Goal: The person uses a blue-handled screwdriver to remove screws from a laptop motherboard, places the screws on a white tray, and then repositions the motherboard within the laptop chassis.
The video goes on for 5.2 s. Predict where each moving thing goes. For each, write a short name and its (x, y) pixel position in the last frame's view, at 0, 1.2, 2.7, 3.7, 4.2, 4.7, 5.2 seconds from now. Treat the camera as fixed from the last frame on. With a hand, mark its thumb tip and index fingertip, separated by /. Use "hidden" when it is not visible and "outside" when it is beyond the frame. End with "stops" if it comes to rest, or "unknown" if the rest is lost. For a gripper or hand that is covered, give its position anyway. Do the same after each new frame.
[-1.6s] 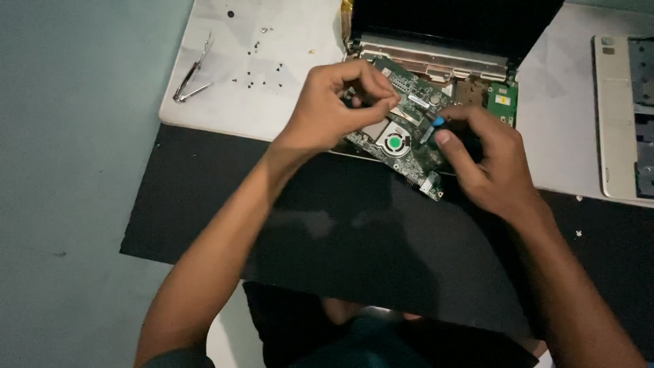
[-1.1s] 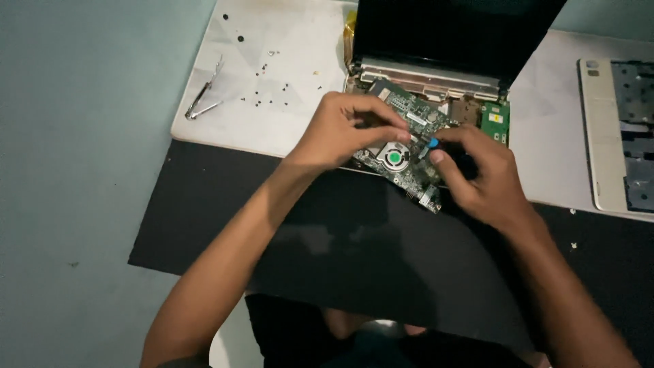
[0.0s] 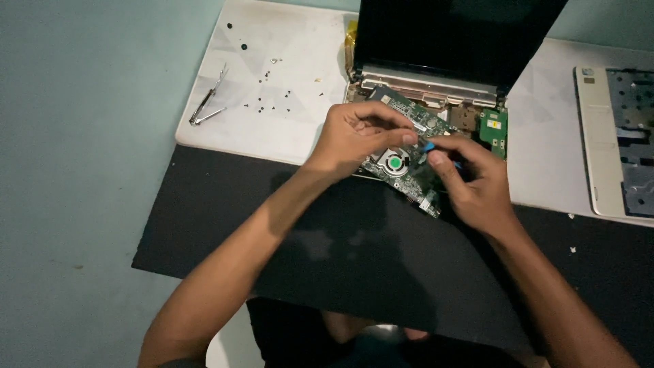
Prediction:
blue-handled screwdriver: (443, 154) (452, 155) (461, 136) (434, 118) (421, 119) stops
left hand: (415, 141)/(413, 125) (401, 152)/(411, 123) (363, 158)/(366, 154) (367, 149)/(366, 148) (370, 142)/(372, 142) (374, 139)/(372, 139) (373, 137)/(374, 137)
right hand: (430, 153)/(424, 142) (459, 164)/(457, 138) (464, 139)/(465, 138) (434, 107)/(433, 116) (417, 111)/(419, 119) (420, 113)/(422, 116) (415, 116)/(417, 117)

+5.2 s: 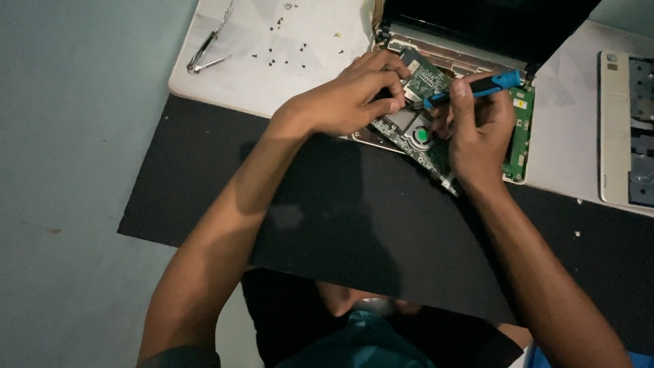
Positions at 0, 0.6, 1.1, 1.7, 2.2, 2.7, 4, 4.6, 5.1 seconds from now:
blue-handled screwdriver: (460, 92) (455, 102) (462, 97) (467, 103) (455, 111) (450, 111) (425, 82) (420, 75) (428, 73)
left hand: (402, 106)/(400, 107) (400, 101)/(399, 104) (402, 101)/(402, 98) (401, 101)/(404, 98) (390, 126)/(396, 124) (388, 129)/(395, 123) (403, 126)/(405, 106) (400, 115)/(407, 102) (406, 112)/(400, 108)
right hand: (458, 85)/(456, 87) (442, 97)/(442, 98) (454, 91)/(453, 92) (460, 97)/(459, 98) (438, 106)/(442, 107) (431, 106)/(437, 106) (387, 99)/(431, 68) (393, 91)/(402, 39) (403, 96)/(401, 28)

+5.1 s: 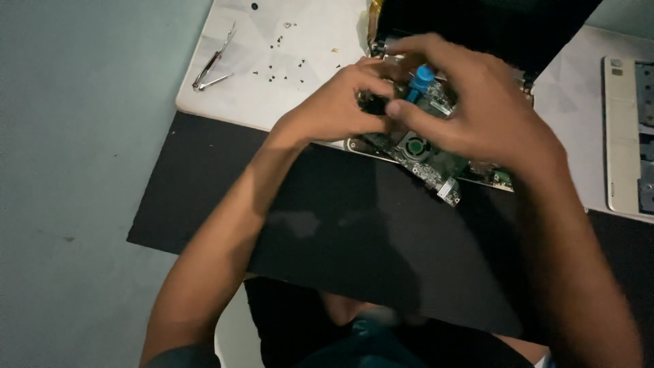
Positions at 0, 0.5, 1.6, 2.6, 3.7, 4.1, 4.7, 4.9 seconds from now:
blue-handled screwdriver: (417, 88) (411, 88) (415, 92) (414, 100) (409, 91) (401, 96) (402, 96) (418, 94)
left hand: (401, 125)/(395, 121) (398, 120)/(396, 122) (398, 121)/(402, 114) (397, 128)/(399, 120) (401, 133)/(403, 122) (393, 138)/(391, 130) (382, 112)/(390, 125) (380, 115)/(370, 126)
right hand: (394, 111)/(390, 45) (404, 107)/(386, 70) (393, 107)/(402, 86) (398, 113)/(394, 98) (407, 116)/(405, 78) (395, 116)/(403, 91) (398, 112)/(398, 88) (406, 108)/(419, 90)

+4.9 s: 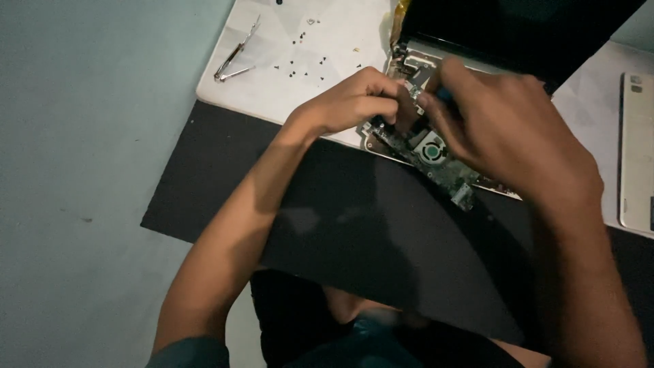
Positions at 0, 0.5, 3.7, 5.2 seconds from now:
blue-handled screwdriver: (441, 96) (435, 93) (534, 81) (546, 79)
left hand: (400, 115)/(390, 126) (392, 104)/(414, 96) (287, 37)/(298, 38) (319, 52)/(323, 55)
right hand: (428, 109)/(442, 93) (421, 114)/(429, 91) (548, 75)/(555, 63) (549, 71)/(560, 64)

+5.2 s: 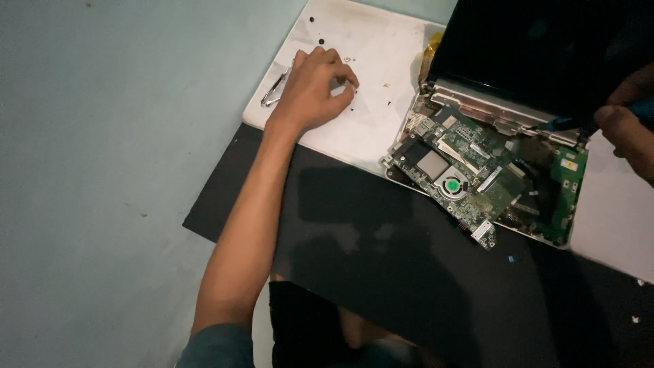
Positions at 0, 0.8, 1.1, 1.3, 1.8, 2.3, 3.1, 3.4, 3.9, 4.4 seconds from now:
blue-handled screwdriver: (593, 120) (607, 120) (611, 135) (592, 137) (578, 136) (574, 139) (567, 142) (575, 141) stops
left hand: (351, 86)/(355, 89) (390, 81)/(391, 85) (474, 161)/(471, 161) (475, 169)/(469, 168) (475, 174)/(472, 175) stops
right hand: (595, 112)/(609, 105) (602, 116)/(610, 109) (598, 133)/(615, 115) (587, 136)/(600, 122) (579, 138)/(589, 122) (578, 139)/(581, 124) (569, 142)/(578, 127) (576, 142)/(584, 126) (584, 144)/(586, 129) (584, 143)/(587, 126)

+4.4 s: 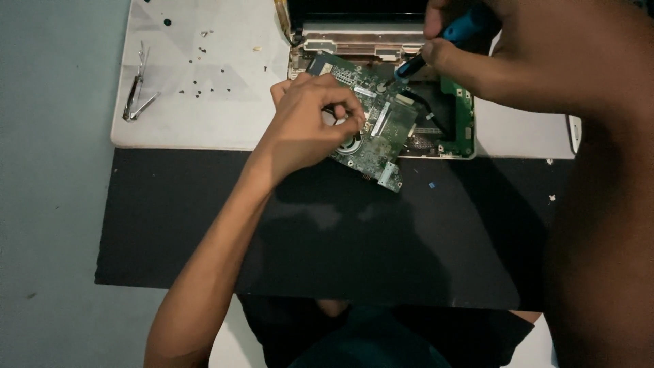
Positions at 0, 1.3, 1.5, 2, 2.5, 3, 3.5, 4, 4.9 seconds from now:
blue-handled screwdriver: (433, 51) (427, 56) (426, 57) (432, 54) (399, 82) (397, 84) (394, 88) stops
left hand: (362, 120)/(362, 124) (357, 121)/(357, 126) (356, 115)/(355, 122) (356, 120)/(355, 123) (344, 121)/(356, 126) (349, 123)/(354, 128) stops
right hand: (437, 52)/(434, 33) (431, 59)/(431, 42) (431, 56)/(430, 41) (430, 61)/(432, 41) (395, 91)/(399, 75) (393, 93)/(399, 80) (387, 96)/(395, 84) (388, 95)/(393, 77) (386, 100)/(389, 85)

